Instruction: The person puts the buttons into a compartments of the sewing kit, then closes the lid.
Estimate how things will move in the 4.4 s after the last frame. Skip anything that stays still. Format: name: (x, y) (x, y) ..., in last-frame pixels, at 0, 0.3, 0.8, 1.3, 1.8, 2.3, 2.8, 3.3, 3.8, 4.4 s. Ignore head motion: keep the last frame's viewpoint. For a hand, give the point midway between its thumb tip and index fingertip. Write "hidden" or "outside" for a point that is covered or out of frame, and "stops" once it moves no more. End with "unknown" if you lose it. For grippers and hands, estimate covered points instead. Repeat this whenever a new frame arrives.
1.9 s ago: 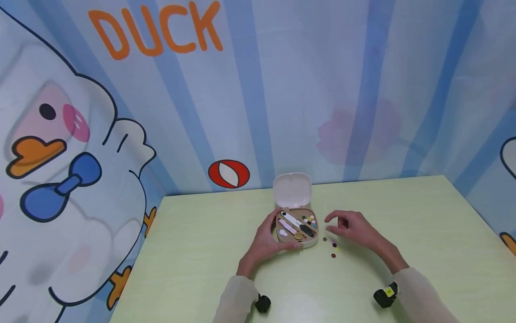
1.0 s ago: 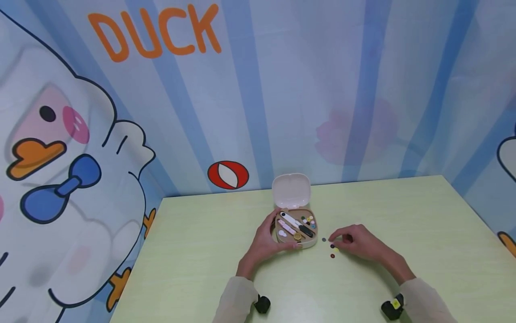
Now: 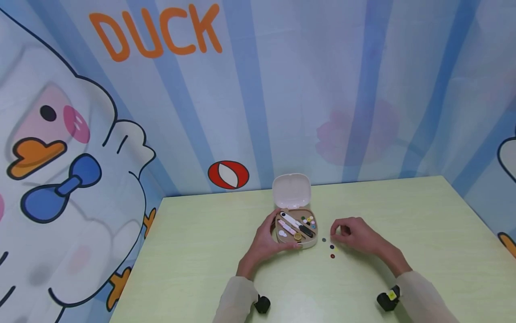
small white button: (331, 236) (324, 228) (313, 217) (307, 216) hidden hidden hidden hidden hidden hidden
small gray-green button: (324, 240) (324, 240) (324, 240) (324, 240) (324, 240) (324, 240) (324, 240) (323, 240) (323, 235) (312, 214)
right hand: (326, 231) (319, 223) (308, 214) (303, 213) (303, 210) (316, 215) (318, 233) (317, 235) (318, 227) (308, 211)

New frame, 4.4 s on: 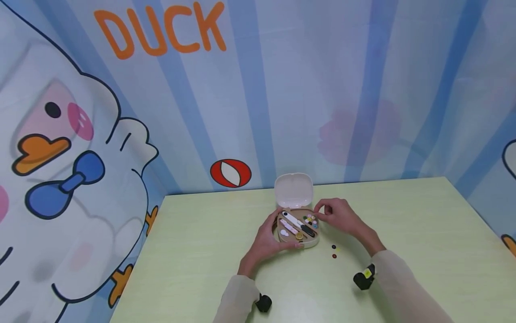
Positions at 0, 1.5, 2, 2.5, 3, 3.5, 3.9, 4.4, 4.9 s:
small yellow button: (338, 250) (338, 250) (338, 250) (339, 251) (340, 252) (332, 234) (320, 224) (312, 222) (312, 223)
right hand: (310, 210) (321, 219) (330, 239) (332, 247) (334, 248) (327, 229) (315, 220) stops

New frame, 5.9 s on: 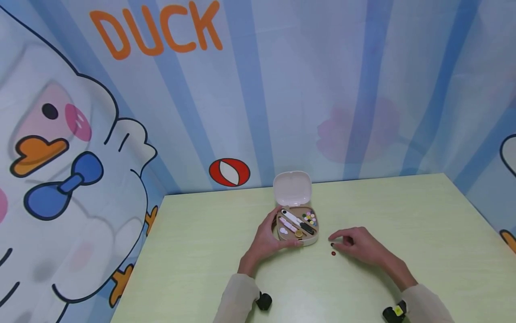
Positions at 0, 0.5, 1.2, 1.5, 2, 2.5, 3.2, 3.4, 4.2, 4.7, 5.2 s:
small navy button: (332, 244) (332, 245) (333, 244) (330, 236) (320, 224) (313, 217) stops
right hand: (325, 238) (326, 240) (327, 238) (324, 230) (314, 219) (308, 214) (311, 212) (317, 216) (325, 246) (327, 247) (329, 240)

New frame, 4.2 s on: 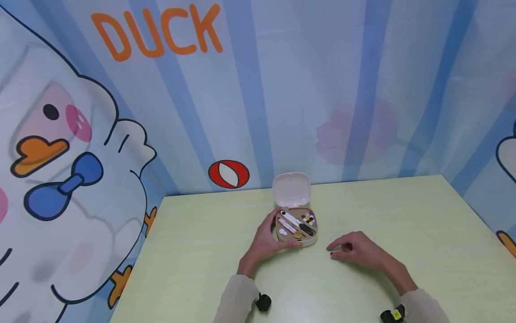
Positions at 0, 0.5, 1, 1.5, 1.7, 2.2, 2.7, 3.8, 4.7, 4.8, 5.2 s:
small red button: (331, 254) (333, 254) (333, 251) (322, 233) (317, 226) (310, 218) (307, 216) (307, 217) hidden hidden hidden
pale pink sewing kit lid: (291, 189) (291, 189) (291, 189) (291, 189) (291, 189) (291, 189) (291, 189) (292, 189) (295, 203) (295, 205) (296, 216)
right hand: (324, 247) (326, 248) (328, 241) (316, 228) (311, 223) (305, 215) (303, 212) (303, 179) (302, 199) (302, 202) (301, 213)

